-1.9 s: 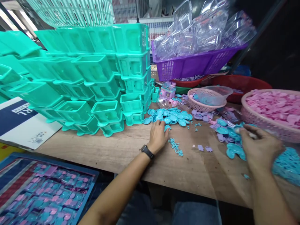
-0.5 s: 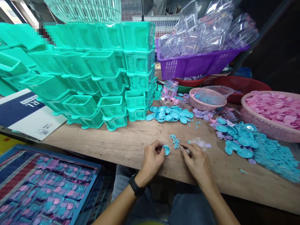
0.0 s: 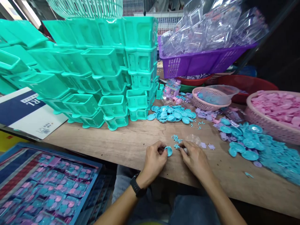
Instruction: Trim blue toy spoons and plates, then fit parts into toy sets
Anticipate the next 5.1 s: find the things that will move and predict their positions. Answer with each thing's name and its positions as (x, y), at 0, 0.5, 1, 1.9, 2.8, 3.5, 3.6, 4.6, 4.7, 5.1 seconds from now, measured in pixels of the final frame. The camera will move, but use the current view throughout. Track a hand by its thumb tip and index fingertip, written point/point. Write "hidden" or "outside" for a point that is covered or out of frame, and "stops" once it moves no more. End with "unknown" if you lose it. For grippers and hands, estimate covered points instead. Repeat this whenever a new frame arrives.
small white-handled trimming tool: (185, 150) (199, 153) (192, 155) (191, 152) (185, 155) (251, 138) (242, 141) (201, 155) (201, 156) (182, 158)
blue toy plate: (168, 151) (169, 151) (171, 152) (173, 152) (176, 153) hidden hidden hidden hidden hidden
blue toy plate: hidden hidden hidden hidden hidden hidden hidden (168, 151) (171, 150) (175, 151)
left hand: (165, 150)/(168, 151) (166, 150)/(170, 150) (168, 151)/(171, 152) (169, 151)/(173, 152) (172, 152)/(175, 158) (151, 121)/(156, 115) (150, 120)/(155, 116) (166, 148)/(167, 149) (167, 150)/(169, 150) (173, 150)/(175, 153)
right hand: (181, 148)/(178, 148) (194, 149)/(190, 149) (186, 151)/(185, 152) (186, 148)/(184, 150) (180, 151)/(178, 155) (240, 127)/(239, 136) (229, 132)/(228, 136) (196, 149)/(195, 152) (196, 150)/(195, 152) (182, 151)/(181, 154)

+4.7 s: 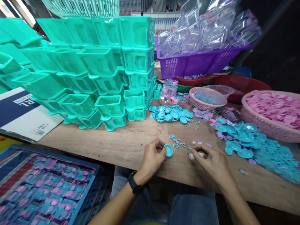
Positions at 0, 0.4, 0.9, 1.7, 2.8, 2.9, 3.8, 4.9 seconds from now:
small white-handled trimming tool: (198, 155) (179, 158) (181, 157) (244, 136) (193, 155) (193, 156) (195, 160) (181, 159)
blue toy plate: (168, 151) (172, 151) (172, 151) (230, 130) hidden hidden hidden hidden
blue toy plate: hidden hidden hidden hidden hidden hidden (165, 140) (173, 154)
left hand: (164, 150)/(167, 150) (170, 150)/(172, 153) (170, 152)/(172, 157) (162, 116)/(160, 114) (172, 129)/(171, 131) (169, 130)/(169, 131) (161, 138)/(164, 140) (170, 153)/(172, 160)
right hand: (192, 149)/(192, 152) (179, 151)/(178, 154) (177, 150)/(177, 153) (234, 129)/(232, 130) (189, 153)/(185, 153) (189, 153)/(185, 152) (192, 158)/(187, 156) (176, 151)/(173, 154)

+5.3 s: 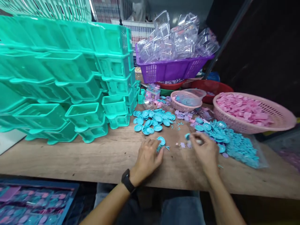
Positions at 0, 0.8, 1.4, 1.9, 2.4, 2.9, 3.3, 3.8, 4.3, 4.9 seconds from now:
small white-handled trimming tool: (196, 142) (174, 149) (166, 159) (166, 159) (166, 158) (178, 151) (203, 140) (173, 153) (167, 159) (166, 156)
blue toy plate: (161, 141) (148, 148) (152, 160) (154, 159) (156, 158) (169, 150) hidden hidden hidden hidden
blue toy plate: hidden hidden hidden hidden hidden hidden hidden (144, 141) (152, 157) (156, 156)
left hand: (163, 148)/(164, 145) (147, 147)/(147, 142) (153, 156)/(153, 155) (156, 155)/(158, 153) (157, 155)/(160, 153) (163, 148)/(164, 149) (150, 131)/(151, 131) (141, 142)/(145, 139) (151, 153)/(156, 150) (153, 153)/(157, 148)
right hand: (192, 136)/(190, 138) (170, 148)/(168, 149) (165, 156)/(164, 156) (164, 156)/(164, 155) (164, 155)/(163, 155) (177, 147)/(177, 146) (195, 137)/(194, 137) (169, 149)/(168, 149) (162, 153)/(163, 150) (162, 153)/(162, 153)

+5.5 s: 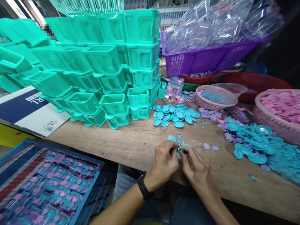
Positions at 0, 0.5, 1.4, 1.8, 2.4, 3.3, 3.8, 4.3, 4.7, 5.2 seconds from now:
small white-handled trimming tool: (186, 154) (260, 140) (193, 150) (185, 153) (185, 152) (249, 135) (195, 149) (182, 132) (250, 140) (186, 154)
blue toy plate: (172, 138) (175, 140) (168, 143) (175, 144) (174, 143) (240, 128) hidden hidden hidden hidden
blue toy plate: hidden hidden (157, 122) (157, 122) (157, 122) (158, 122) (152, 128) (160, 142) (162, 142) (164, 145)
blue toy plate: hidden hidden hidden hidden hidden (179, 124) (179, 124) (174, 129) (234, 131) hidden
left hand: (175, 151)/(181, 148) (174, 143)/(174, 141) (164, 142)/(167, 143) (172, 145)/(176, 144) (171, 145)/(174, 148) (159, 126)/(159, 121) (148, 128)/(150, 128) (156, 140)/(158, 141) (160, 142)/(160, 142) (163, 145)/(165, 143)
right hand: (182, 153)/(177, 151) (242, 132)/(242, 134) (184, 145)/(184, 148) (177, 146)/(176, 149) (177, 144)/(176, 147) (242, 128)/(240, 130) (188, 145)/(184, 143) (177, 128)/(176, 129) (233, 132)/(233, 134) (182, 153)/(179, 153)

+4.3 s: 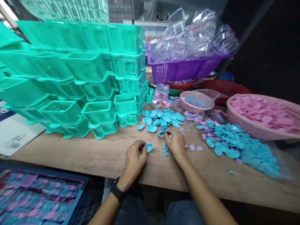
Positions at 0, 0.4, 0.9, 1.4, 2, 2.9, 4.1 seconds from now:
small white-handled trimming tool: (170, 136) (225, 139) (175, 157) (179, 160) (175, 159) hidden (176, 151)
blue toy plate: (149, 148) (151, 148) (153, 152) (158, 158) (162, 162) hidden hidden
blue toy plate: (162, 134) (213, 132) hidden hidden hidden hidden hidden
left hand: (145, 147)/(147, 147) (149, 148)/(149, 148) (152, 151)/(154, 149) (157, 153)/(160, 154) (163, 157)/(166, 161) (149, 130)/(148, 126) (152, 149)/(155, 149)
right hand: (165, 132)/(164, 134) (212, 132)/(212, 135) (171, 156)/(168, 157) (174, 154)/(174, 152) (171, 156)/(168, 155) (199, 137)/(197, 137) (170, 150)/(168, 149)

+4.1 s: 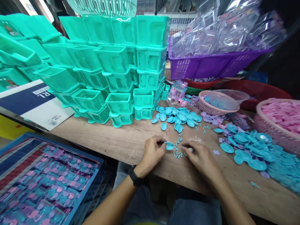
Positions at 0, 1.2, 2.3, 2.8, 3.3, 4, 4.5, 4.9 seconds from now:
small white-handled trimming tool: (190, 150) (191, 154) (195, 153) (190, 159) (193, 159) (185, 157) (185, 155) (187, 155)
blue toy plate: (169, 146) (178, 155) hidden hidden hidden hidden hidden hidden
blue toy plate: (164, 126) (164, 126) (165, 129) (165, 148) (169, 151) (175, 149) (176, 147) (178, 151)
left hand: (165, 144)/(168, 144) (175, 150)/(178, 155) (161, 129)/(163, 128) (162, 146)/(165, 144) (166, 150)/(169, 149) (172, 150)/(174, 152) (172, 148)/(175, 151) (173, 152)/(177, 158)
right hand: (184, 147)/(181, 147) (184, 148)/(182, 149) (189, 149)/(187, 150) (186, 156)/(185, 158) (189, 158)/(187, 158) (179, 150)/(177, 153) stops

